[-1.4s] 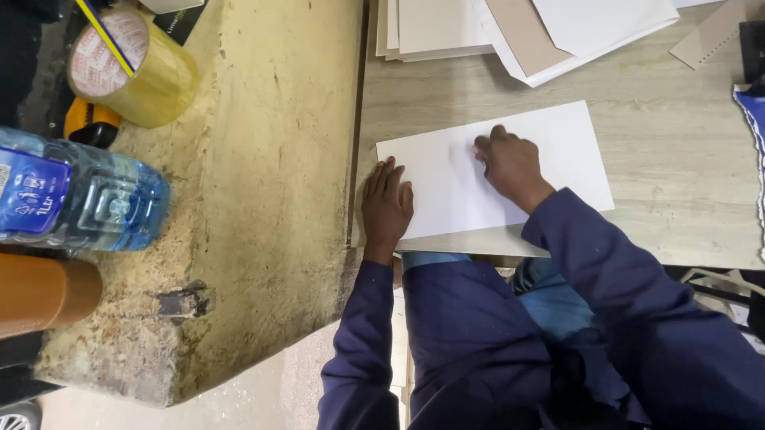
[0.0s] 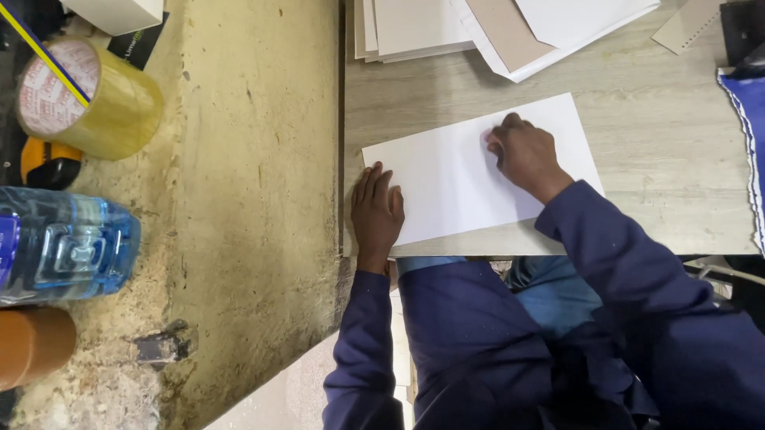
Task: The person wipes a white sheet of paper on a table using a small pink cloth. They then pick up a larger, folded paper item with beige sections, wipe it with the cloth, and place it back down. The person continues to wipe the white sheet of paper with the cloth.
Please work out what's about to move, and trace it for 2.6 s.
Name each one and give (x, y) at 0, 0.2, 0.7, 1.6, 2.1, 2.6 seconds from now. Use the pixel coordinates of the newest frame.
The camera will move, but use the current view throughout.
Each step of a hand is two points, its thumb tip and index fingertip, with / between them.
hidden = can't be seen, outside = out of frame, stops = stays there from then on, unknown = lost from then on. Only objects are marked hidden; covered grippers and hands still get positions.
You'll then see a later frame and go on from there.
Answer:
small pink cloth: (490, 141) (505, 199) (452, 194) hidden hidden hidden
right hand: (492, 147)/(493, 147) (510, 208)/(510, 208) (459, 197)/(457, 202) (586, 154)/(592, 160) (480, 181)/(487, 180) (540, 157)/(546, 164)

